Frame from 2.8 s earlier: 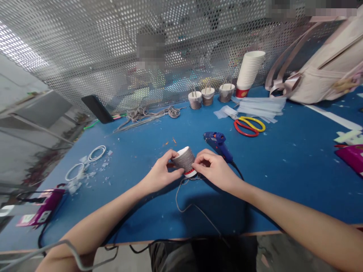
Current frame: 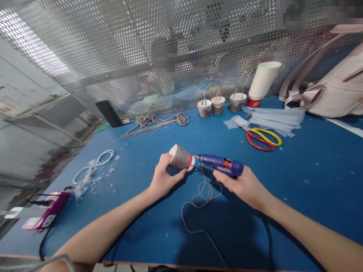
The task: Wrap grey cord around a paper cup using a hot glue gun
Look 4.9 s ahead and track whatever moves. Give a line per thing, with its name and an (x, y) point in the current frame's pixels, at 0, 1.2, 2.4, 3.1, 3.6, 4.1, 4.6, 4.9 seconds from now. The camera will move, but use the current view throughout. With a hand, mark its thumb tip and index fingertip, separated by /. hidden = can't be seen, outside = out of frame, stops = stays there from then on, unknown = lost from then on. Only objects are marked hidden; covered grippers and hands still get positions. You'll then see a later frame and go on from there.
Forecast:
cord-wrapped paper cup: (181, 159) (182, 159) (182, 161) (183, 161) (181, 159) (184, 161) (188, 166) (189, 171)
blue hot glue gun: (222, 165) (216, 179) (222, 168) (222, 169) (233, 150) (232, 158) stops
left hand: (184, 168)/(179, 164) (185, 169)/(180, 164) (185, 172)/(182, 164) (185, 172)/(182, 162) (184, 169)/(181, 159) (186, 171)/(181, 166) (191, 179)/(184, 178) (194, 182)/(187, 177)
right hand: (216, 172)/(221, 182) (210, 185)/(215, 190) (214, 174)/(226, 185) (214, 175)/(224, 185) (224, 153)/(225, 160) (241, 152)/(240, 148) (200, 184)/(204, 176) (203, 181)/(202, 186)

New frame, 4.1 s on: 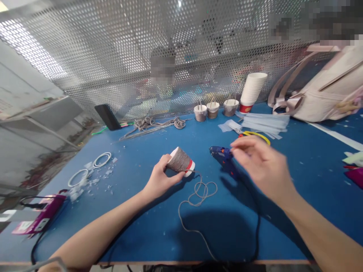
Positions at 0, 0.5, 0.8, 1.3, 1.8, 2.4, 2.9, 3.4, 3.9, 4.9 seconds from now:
cord-wrapped paper cup: (181, 162) (185, 166) (186, 171) (187, 173) (187, 173) (187, 174) (188, 175) (188, 175) (187, 179) (188, 171)
long grey cord: (197, 197) (193, 201) stops
left hand: (183, 171)/(178, 166) (188, 178)/(181, 177) (191, 181)/(184, 176) (190, 183)/(183, 180) (190, 184)/(183, 180) (189, 183)/(183, 180) (188, 184)/(184, 178) (188, 186)/(185, 180) (184, 181)/(181, 183) (191, 183)/(188, 166)
right hand: (232, 151)/(231, 148) (197, 183)/(200, 175) (199, 179)/(198, 185) (199, 180)/(202, 187) (200, 181)/(202, 187) (201, 179)/(202, 184) (202, 178)/(202, 183) (201, 179)/(202, 182) (197, 183)/(201, 182) (197, 180)/(196, 172)

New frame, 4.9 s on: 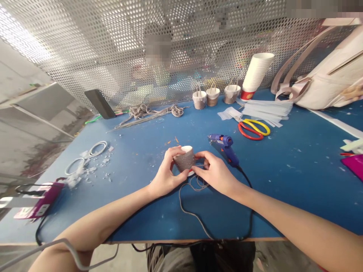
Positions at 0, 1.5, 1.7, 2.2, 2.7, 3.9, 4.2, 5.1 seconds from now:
cord-wrapped paper cup: (185, 159) (181, 156) (183, 157) (168, 142) (164, 149) stops
left hand: (188, 170)/(185, 154) (174, 155)/(173, 159) (172, 158)/(176, 161) (167, 153)/(172, 155) (124, 163)/(131, 154) (113, 202)/(124, 204) (127, 180)/(135, 180) (144, 156)/(157, 156)
right hand: (194, 168)/(193, 160) (194, 167)/(194, 161) (191, 168)/(193, 159) (198, 169)/(194, 156) (203, 168)/(197, 162) (205, 170)/(202, 166) (202, 182)/(199, 174) (168, 151)/(167, 154)

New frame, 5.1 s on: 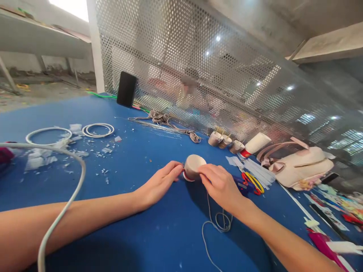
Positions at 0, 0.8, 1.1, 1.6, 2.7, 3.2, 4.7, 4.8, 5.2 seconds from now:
cord-wrapped paper cup: (193, 167) (191, 163) (190, 167) (190, 167) (192, 168) (201, 177) (198, 182) stops
long grey cord: (216, 221) (216, 221) (216, 221) (216, 221) (216, 221) (218, 216) (224, 232) stops
left hand: (183, 166)/(187, 172) (184, 173)/(184, 181) (177, 170)/(172, 181) (192, 246)/(194, 245) (200, 174)/(202, 166) (204, 181)/(207, 167) (212, 196)/(199, 168) (211, 196)/(199, 174) (209, 194)/(200, 183)
right hand: (204, 172)/(198, 174) (198, 171)/(193, 172) (209, 181)/(204, 170) (216, 235)/(213, 239) (212, 208)/(210, 210) (218, 192)/(217, 180) outside (268, 259)/(264, 252) (240, 189)/(237, 184)

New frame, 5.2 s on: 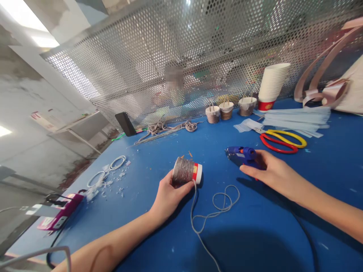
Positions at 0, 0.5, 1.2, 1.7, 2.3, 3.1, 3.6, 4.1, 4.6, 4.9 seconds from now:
cord-wrapped paper cup: (187, 172) (191, 172) (193, 173) (194, 173) (194, 174) (194, 175) (195, 177) stops
blue hot glue gun: (246, 156) (244, 155) (238, 199) (235, 202) (233, 210) (239, 198) (244, 194) (246, 191) stops
left hand: (195, 182)/(189, 173) (197, 185)/(194, 175) (199, 186)/(195, 176) (199, 186)/(195, 178) (198, 187)/(195, 179) (198, 189)/(195, 180) (200, 192)/(198, 179) (199, 193)/(197, 180) (199, 194)/(197, 182) (198, 195)/(197, 184)
right hand: (239, 162)/(243, 155) (239, 162)/(237, 161) (228, 205)/(234, 210) (229, 207)/(232, 210) (232, 212)/(240, 219) (233, 203)/(240, 209) (235, 198)/(245, 212) (235, 198)/(252, 212) (236, 200)/(256, 213) (238, 200)/(257, 212)

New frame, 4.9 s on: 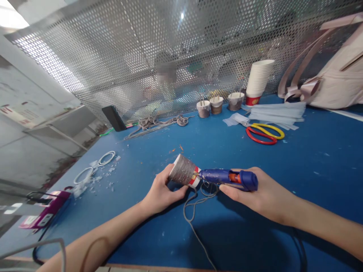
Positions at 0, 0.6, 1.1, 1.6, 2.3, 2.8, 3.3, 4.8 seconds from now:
cord-wrapped paper cup: (185, 172) (186, 170) (186, 170) (186, 172) (185, 172) (181, 170) (172, 163) (179, 187)
blue hot glue gun: (229, 178) (224, 191) (224, 193) (229, 174) (229, 176) (237, 156) (231, 159) (229, 169)
long grey cord: (195, 204) (195, 204) (195, 204) (195, 204) (195, 204) (195, 204) (195, 204) (187, 241)
left hand: (186, 186)/(186, 175) (189, 183)/(187, 172) (189, 183)/(187, 171) (187, 187)/(188, 174) (186, 186)/(188, 174) (182, 184)/(182, 167) (175, 176)/(170, 170) (185, 197)/(182, 190)
right hand: (221, 187)/(238, 196) (217, 196)/(231, 207) (218, 197)/(229, 205) (222, 183)/(242, 193) (221, 186)/(241, 195) (226, 157)/(232, 174) (224, 166)/(229, 162) (191, 192)/(192, 200)

